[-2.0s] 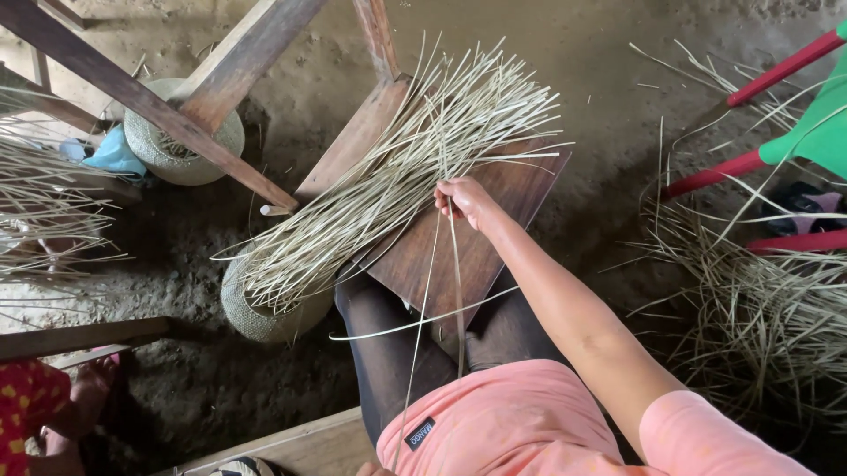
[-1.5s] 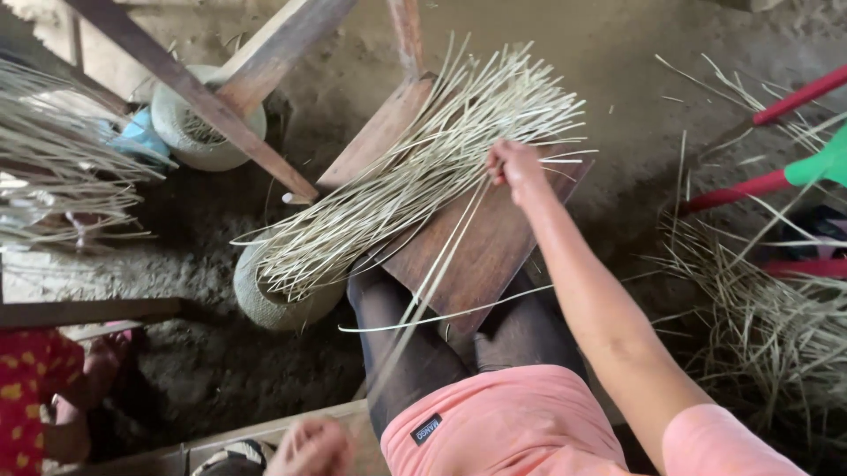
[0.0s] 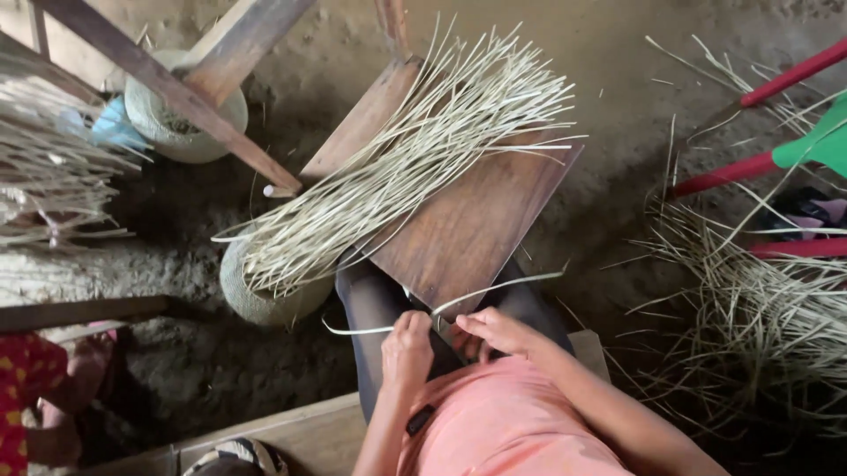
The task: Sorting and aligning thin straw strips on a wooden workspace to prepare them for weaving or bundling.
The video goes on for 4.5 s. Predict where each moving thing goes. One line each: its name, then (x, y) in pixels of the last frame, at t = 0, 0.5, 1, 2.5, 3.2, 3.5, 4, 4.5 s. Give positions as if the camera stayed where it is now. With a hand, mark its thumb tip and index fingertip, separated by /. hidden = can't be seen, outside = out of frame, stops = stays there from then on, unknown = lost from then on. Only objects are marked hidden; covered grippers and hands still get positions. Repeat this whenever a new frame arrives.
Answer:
thin straw strip: (435, 313) (499, 230) (454, 210) (450, 221) (465, 210) (457, 210) (453, 219) (457, 229)
left hand: (419, 334)/(426, 325) (472, 362)/(482, 354) (511, 417)/(514, 411) (438, 375)/(451, 392) (459, 372)/(461, 369) (442, 372)/(447, 365) (446, 395)/(451, 409) (444, 416)/(453, 415)
right hand: (457, 321)/(450, 338) (480, 246)/(467, 270) (441, 204)/(439, 219) (472, 127)/(440, 161) (467, 228)/(422, 249) (504, 224)/(444, 239) (448, 229)/(437, 236) (452, 209)/(441, 215)

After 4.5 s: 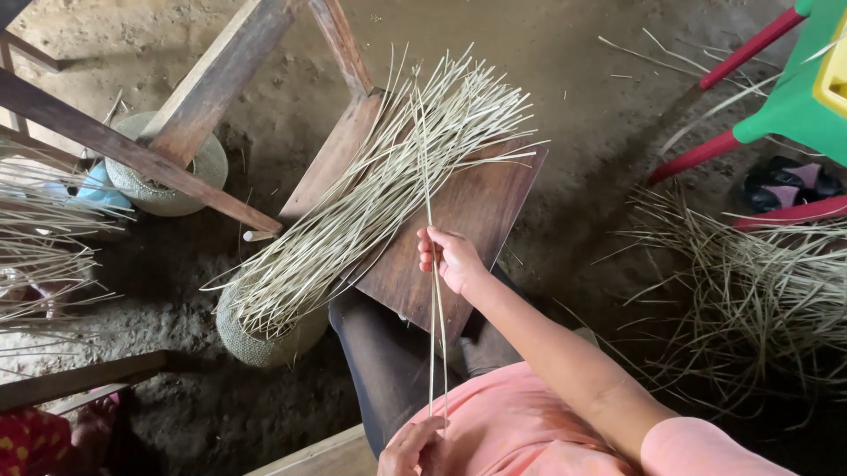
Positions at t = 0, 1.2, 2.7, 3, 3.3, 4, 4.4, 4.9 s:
bundle of pale straw strips: (377, 194) (377, 194) (399, 185) (404, 200) stops
right hand: (429, 229)/(418, 237) (426, 215)/(416, 222) (386, 290)/(386, 304) (388, 304)/(394, 319) (392, 316)/(404, 332) (399, 301)/(405, 319) (391, 291)/(397, 312) (372, 273)/(368, 278)

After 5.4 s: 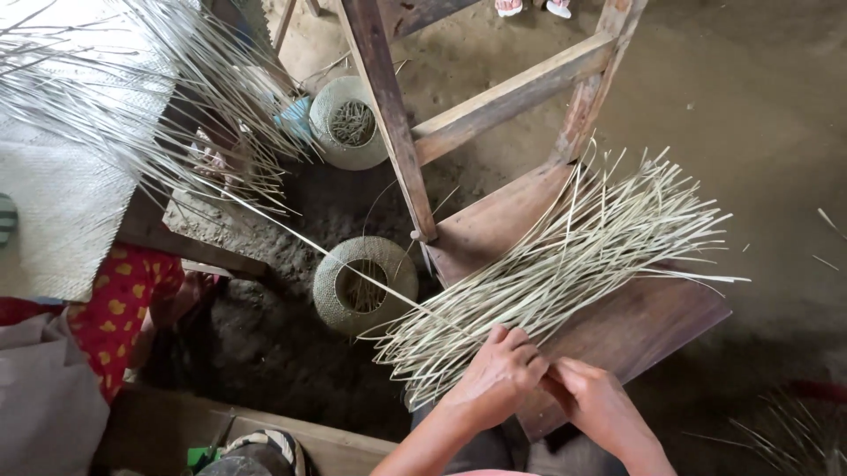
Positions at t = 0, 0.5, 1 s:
thin straw strip: (337, 260) (378, 297) (494, 323)
left hand: (543, 366)/(528, 374) (515, 367)/(513, 375) (390, 323)/(390, 330)
right hand: (546, 383)/(552, 388) (622, 413)/(613, 414) outside

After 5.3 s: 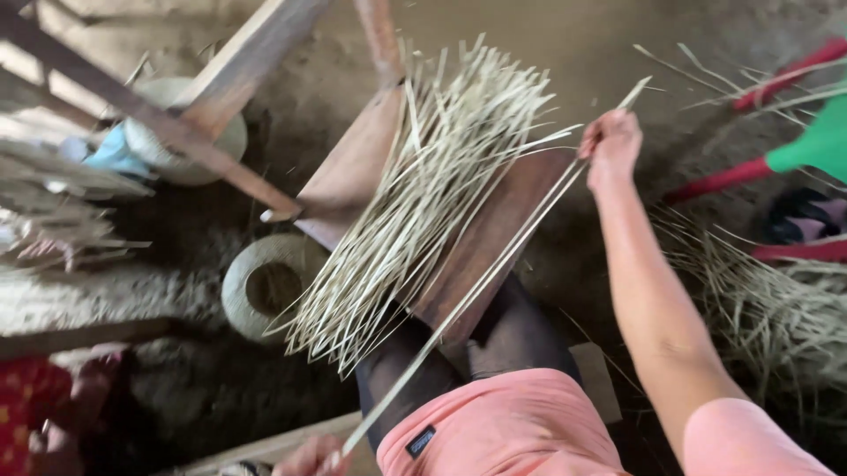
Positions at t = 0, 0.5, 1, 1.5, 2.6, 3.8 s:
thin straw strip: hidden hidden hidden (16, 262) (96, 236) (317, 257)
left hand: (340, 452)/(345, 459) (295, 358)/(304, 351) (158, 276)/(162, 277) (131, 221)/(131, 226) (342, 251)/(341, 255) (318, 266)/(319, 278)
right hand: (609, 128)/(601, 125) (567, 94)/(597, 78) (492, 161)/(509, 138) (477, 180)/(496, 160) (339, 253)/(341, 266) (561, 170)/(529, 207)

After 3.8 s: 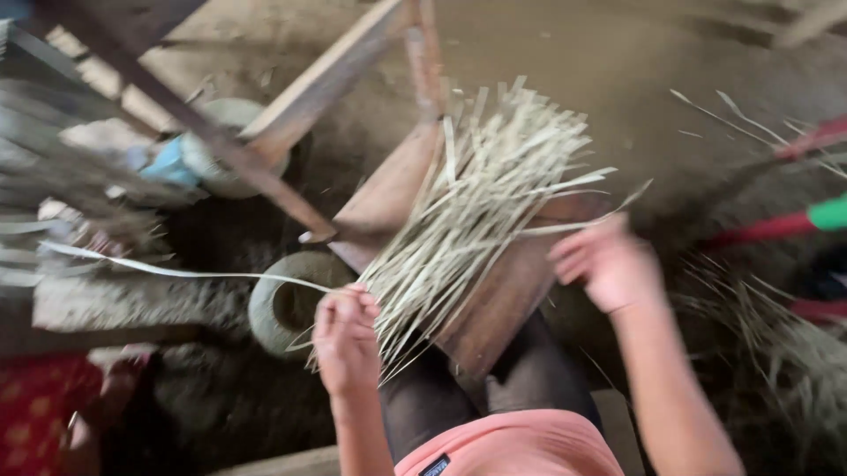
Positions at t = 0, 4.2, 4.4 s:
thin straw strip: (351, 291) (458, 340) (473, 340)
left hand: (352, 300)/(352, 312) outside outside
right hand: (594, 222)/(559, 255) (528, 196)/(524, 207) (521, 197)/(517, 208)

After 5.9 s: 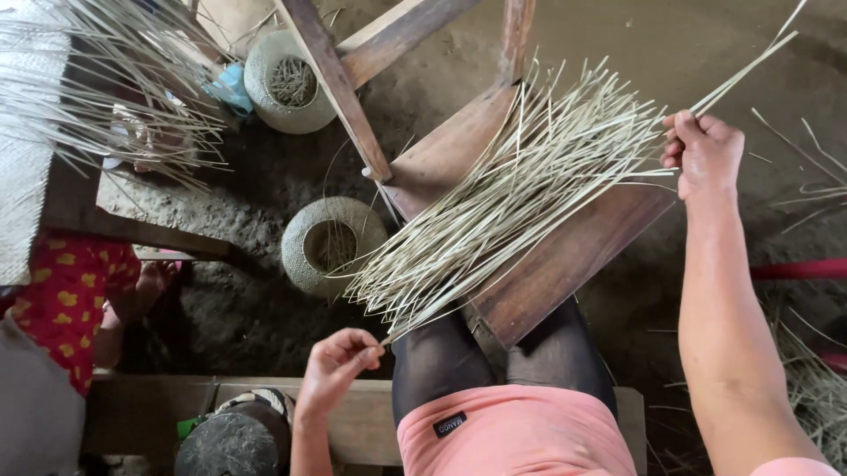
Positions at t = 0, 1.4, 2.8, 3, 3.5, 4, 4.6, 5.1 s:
thin straw strip: hidden hidden (130, 96) (235, 165) (294, 179) (487, 218) (448, 227) (530, 246)
left hand: (377, 350)/(378, 345) (199, 124)/(207, 126) (326, 180)/(327, 183) (421, 233)/(429, 234) (477, 252)/(481, 247) (364, 216)/(383, 211) (510, 246)/(520, 230) (512, 269)/(525, 264)
right hand: (676, 114)/(665, 128) (577, 192)/(585, 179) (484, 201)/(477, 191) (449, 237)/(444, 219) (505, 256)/(500, 264) (807, 265)/(787, 266) (534, 234)/(519, 242) (551, 243)/(532, 250)

